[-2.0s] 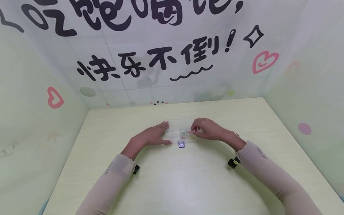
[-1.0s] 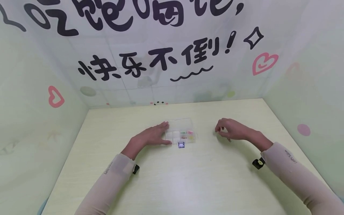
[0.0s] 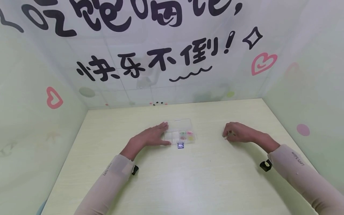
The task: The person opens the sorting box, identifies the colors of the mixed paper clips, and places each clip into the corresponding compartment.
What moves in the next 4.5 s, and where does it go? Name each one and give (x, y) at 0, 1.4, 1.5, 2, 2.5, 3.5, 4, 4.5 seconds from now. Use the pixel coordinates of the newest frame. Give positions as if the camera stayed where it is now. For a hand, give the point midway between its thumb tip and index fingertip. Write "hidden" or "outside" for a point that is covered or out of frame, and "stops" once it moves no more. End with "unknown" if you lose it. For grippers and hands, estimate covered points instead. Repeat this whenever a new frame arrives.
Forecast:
red paper clip: (226, 139) (225, 138) (224, 138) (218, 134) (209, 133) (186, 135) (183, 138) (183, 139)
right hand: (220, 138) (221, 138) (220, 138) (215, 135) (205, 134) (181, 135) (179, 137) (184, 135)

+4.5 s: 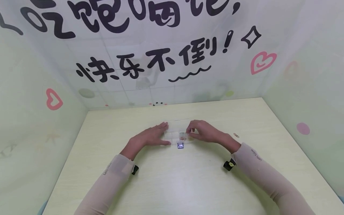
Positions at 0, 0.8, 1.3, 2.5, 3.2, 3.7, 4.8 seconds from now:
red paper clip: (236, 136) (236, 136) (236, 136) (236, 136) (236, 136) (234, 135) (226, 131)
right hand: (183, 135) (200, 130) (211, 128) (230, 131) (229, 135) (229, 135) (222, 133)

